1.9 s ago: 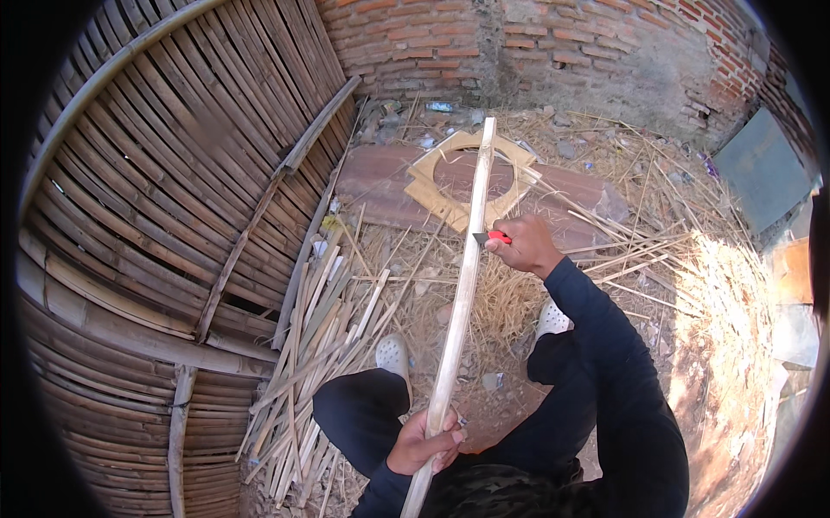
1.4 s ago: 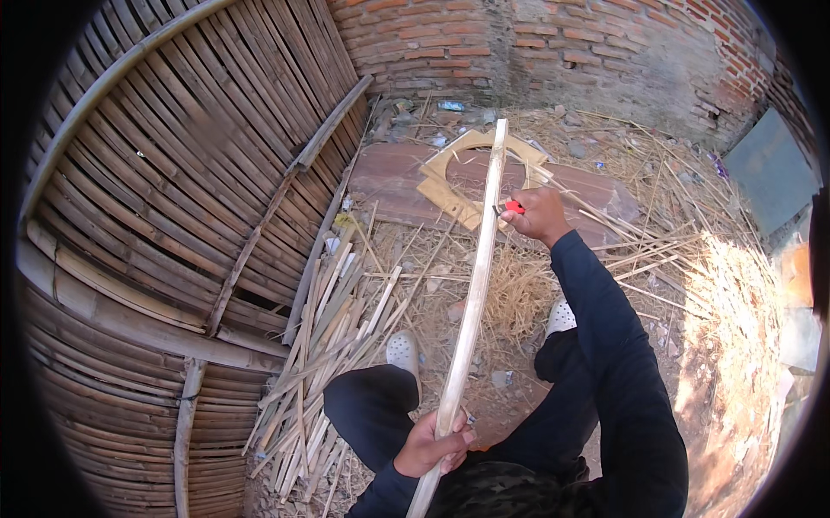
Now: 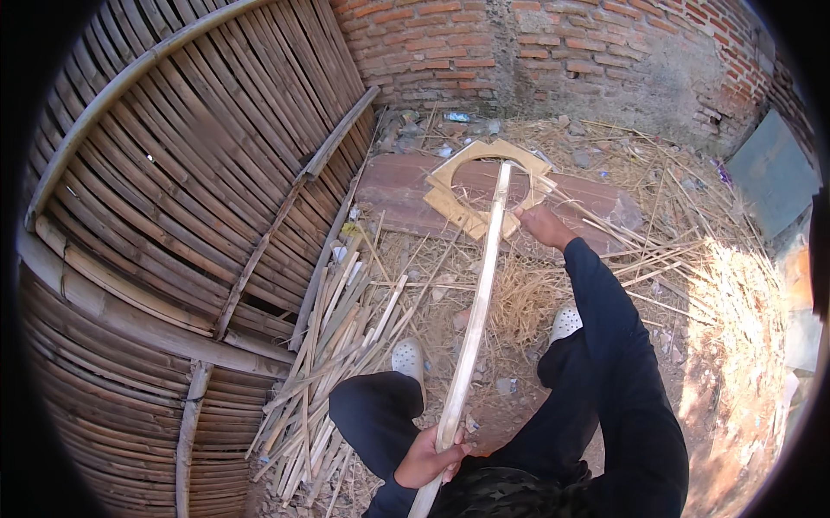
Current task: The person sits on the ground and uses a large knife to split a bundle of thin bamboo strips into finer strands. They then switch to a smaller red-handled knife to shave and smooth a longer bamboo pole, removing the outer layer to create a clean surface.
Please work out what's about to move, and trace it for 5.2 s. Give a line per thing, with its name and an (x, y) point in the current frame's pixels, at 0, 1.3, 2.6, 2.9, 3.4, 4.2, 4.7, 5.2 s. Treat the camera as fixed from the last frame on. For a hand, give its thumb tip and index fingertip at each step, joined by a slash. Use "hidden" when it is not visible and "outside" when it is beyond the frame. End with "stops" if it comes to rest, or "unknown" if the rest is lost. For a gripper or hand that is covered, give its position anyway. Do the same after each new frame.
long pale bamboo strip: (479, 321) (486, 308) (437, 307) (445, 292) (450, 286) (456, 290) (456, 302) (467, 320)
red-handled utility knife: (524, 215) (526, 205) (488, 311) (475, 310) (473, 310) (481, 276) (486, 268) (509, 230)
left hand: (471, 448)/(458, 443) (473, 457)/(460, 450) (452, 388)/(443, 381) (460, 341)/(458, 335) (457, 340)/(458, 331) (460, 344)/(462, 334) (462, 351)/(464, 340) (466, 395)/(468, 380)
right hand: (516, 212)/(532, 226) (509, 210)/(529, 209) (473, 326)/(493, 314) (456, 328)/(483, 312) (455, 330)/(485, 304) (465, 293)/(492, 274) (470, 286)/(498, 266) (493, 237)/(517, 234)

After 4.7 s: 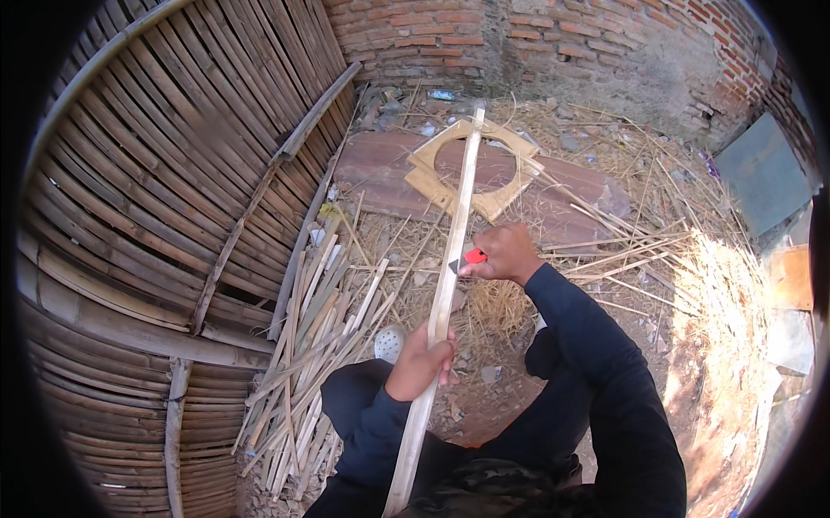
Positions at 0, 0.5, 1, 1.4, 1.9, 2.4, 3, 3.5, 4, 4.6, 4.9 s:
long pale bamboo strip: (444, 295) (456, 314) (481, 324) (479, 327) (429, 295) (439, 289) (436, 305) (445, 312) (486, 329) (450, 316) (442, 300)
red-handled utility knife: (475, 256) (498, 216) (531, 195) (531, 206) (468, 338) (467, 301) (459, 338) (481, 256) (538, 186) (510, 248) (466, 314)
left hand: (451, 347)/(453, 336) (457, 394)/(458, 378) (467, 432)/(470, 419) (466, 436)/(469, 420) (432, 388)/(433, 377) (439, 380)/(439, 371) (438, 400)/(441, 385) (442, 409)/(447, 392) (472, 443)/(474, 431) (446, 422)/(450, 407) (441, 408)/(444, 391)
right hand: (458, 276)/(487, 254) (482, 223)/(506, 220) (520, 194)/(540, 198) (529, 175)/(535, 217) (450, 364)/(479, 334) (448, 332)/(480, 290) (443, 363)/(473, 332) (459, 274)/(491, 260) (521, 182)/(537, 192) (487, 252)/(515, 262) (449, 334)/(477, 311)

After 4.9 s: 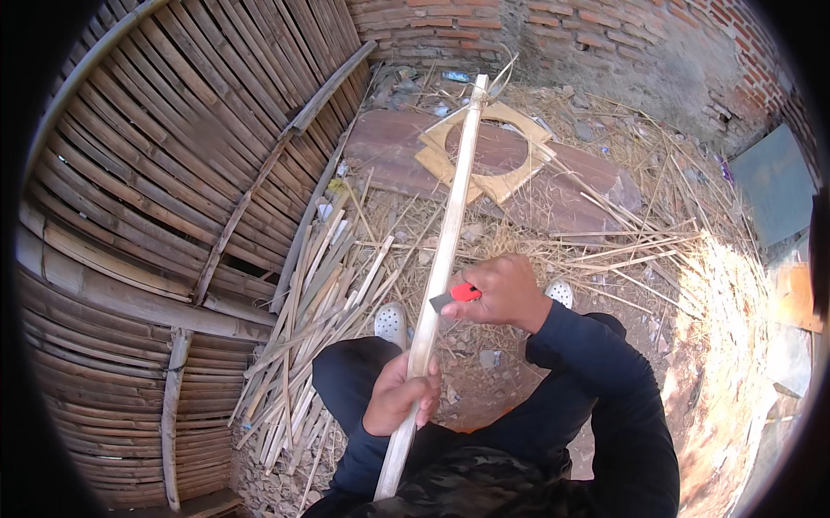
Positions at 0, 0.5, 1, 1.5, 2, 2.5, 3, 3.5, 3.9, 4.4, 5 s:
long pale bamboo strip: (440, 276) (462, 291) (442, 274) (442, 280) (482, 305) (443, 270) (452, 268) (489, 294) (453, 277) (455, 288) (448, 292)
red-handled utility knife: (464, 293) (511, 195) (468, 277) (470, 273) (546, 167) (487, 257) (493, 219) (547, 169) (493, 213) (497, 208) (494, 183)
left hand: (431, 386)/(435, 369) (445, 405)/(449, 390) (437, 384)/(437, 373) (436, 390)/(435, 378) (453, 426)/(457, 415) (435, 393)/(435, 377) (439, 400)/(439, 387) (457, 424)/(457, 412) (441, 416)/(438, 404) (441, 423)/(439, 410) (436, 423)/(436, 409)
right hand: (445, 311)/(476, 291) (486, 204)/(516, 217) (450, 279)/(487, 263) (450, 299)/(480, 266) (524, 165)/(542, 185) (464, 269)/(495, 255) (468, 237)/(500, 224) (531, 162)/(546, 181) (469, 228)/(500, 227) (476, 223)/(502, 212) (475, 192)/(503, 184)

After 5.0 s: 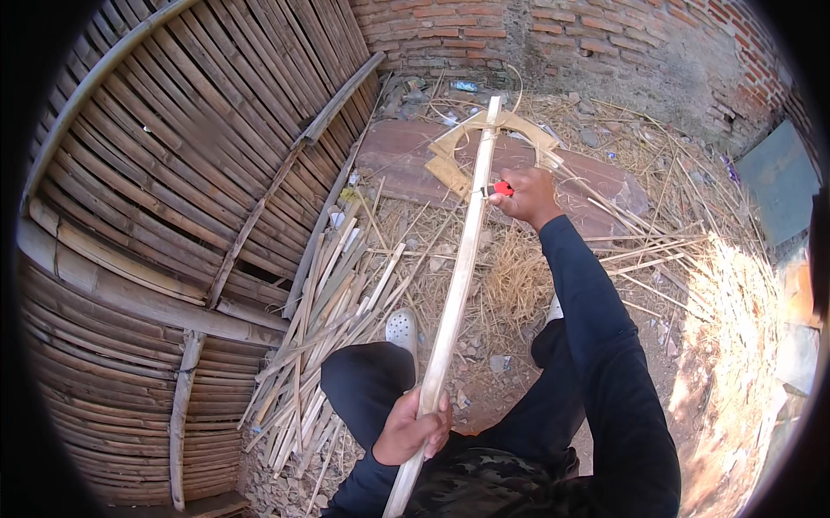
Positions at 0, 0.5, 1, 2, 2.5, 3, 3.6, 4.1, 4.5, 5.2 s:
long pale bamboo strip: (458, 293) (466, 297) (447, 283) (440, 263) (483, 286) (442, 269) (438, 276) (441, 282) (441, 279) (484, 290)
red-handled utility knife: (502, 189) (521, 195) (490, 234) (469, 271) (538, 173) (461, 287) (467, 276) (462, 288) (469, 262) (538, 177)
left hand: (445, 421)/(445, 407) (450, 415)/(451, 403) (451, 366)/(452, 357) (435, 304)/(443, 321) (471, 347)/(472, 364) (437, 319)/(445, 334) (438, 323)/(443, 334) (438, 331)/(444, 340) (437, 325)/(441, 336) (475, 346)/(471, 360)
right hand: (484, 197)/(511, 190) (531, 158)/(520, 203) (458, 236)/(471, 239) (453, 295)/(485, 262) (517, 174)/(540, 192) (446, 305)/(475, 286) (453, 292)/(481, 269) (445, 302)/(478, 287) (454, 280)/(484, 257) (523, 178)/(547, 182)

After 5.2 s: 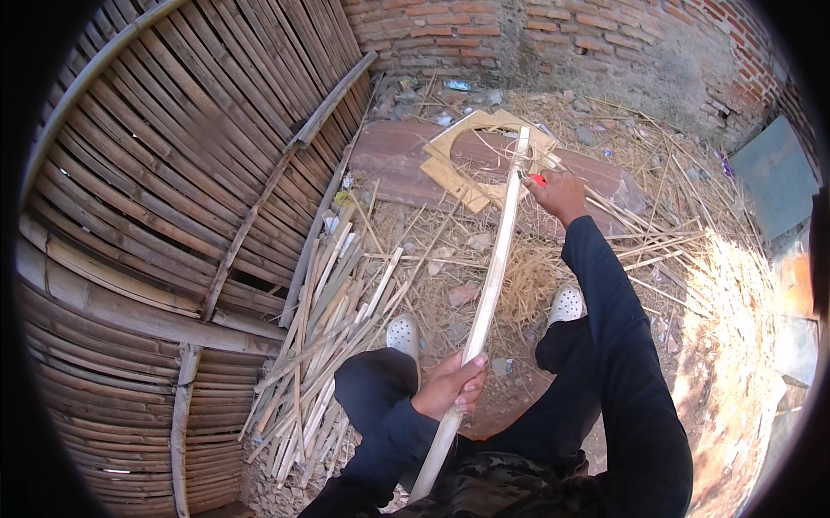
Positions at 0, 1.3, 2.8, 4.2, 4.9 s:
long pale bamboo strip: (489, 300) (462, 301) (442, 284) (442, 309) (480, 320)
red-handled utility knife: (537, 180) (498, 232) (466, 280) (468, 286) (527, 201)
left hand: (482, 358)/(478, 372) (450, 345)/(462, 353) (438, 340)/(445, 346) (450, 351)/(451, 347) (479, 385)/(477, 381)
right hand: (523, 181)/(546, 185) (475, 244)/(505, 244) (452, 297)/(482, 270) (456, 303)/(485, 283) (512, 198)/(535, 209)

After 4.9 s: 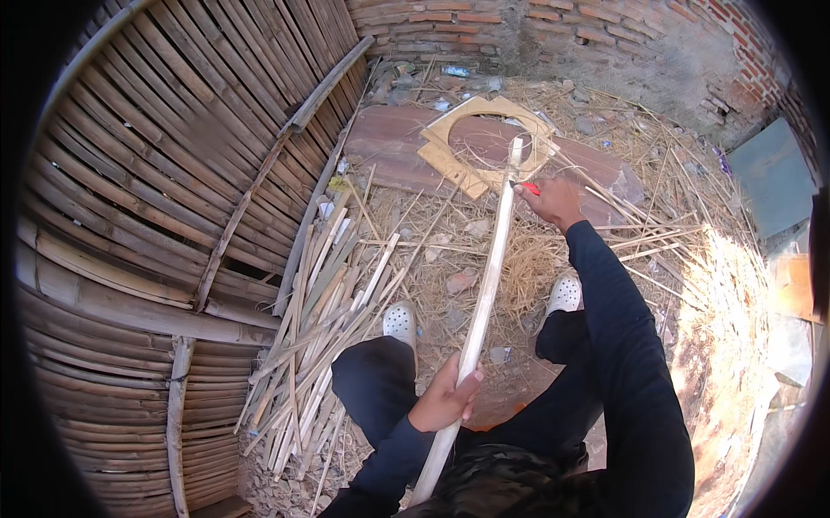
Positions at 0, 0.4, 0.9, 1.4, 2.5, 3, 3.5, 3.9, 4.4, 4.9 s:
long pale bamboo strip: (484, 308) (453, 252) (471, 244) (487, 251) (464, 253) (470, 257) (497, 267) (521, 283) (459, 262) (459, 254)
red-handled utility knife: (530, 188) (496, 264) (501, 237) (521, 197) (488, 237) (507, 200) (542, 168) (572, 166) (503, 223) (475, 273)
left hand: (484, 375)/(481, 371) (466, 319)/(466, 309) (482, 286)/(484, 277) (490, 306)/(491, 303) (469, 301)/(472, 294) (476, 309)/(477, 306) (498, 327)/(499, 311) (515, 343)/(514, 334) (465, 313)/(469, 293) (460, 308)/(466, 288)
right hand: (515, 184)/(538, 196) (474, 276)/(504, 261) (476, 260)/(512, 245) (502, 201)/(527, 207) (470, 258)/(503, 236) (488, 213)/(512, 204) (523, 173)/(545, 180) (556, 157)/(572, 168) (493, 229)/(502, 233) (463, 279)/(489, 264)

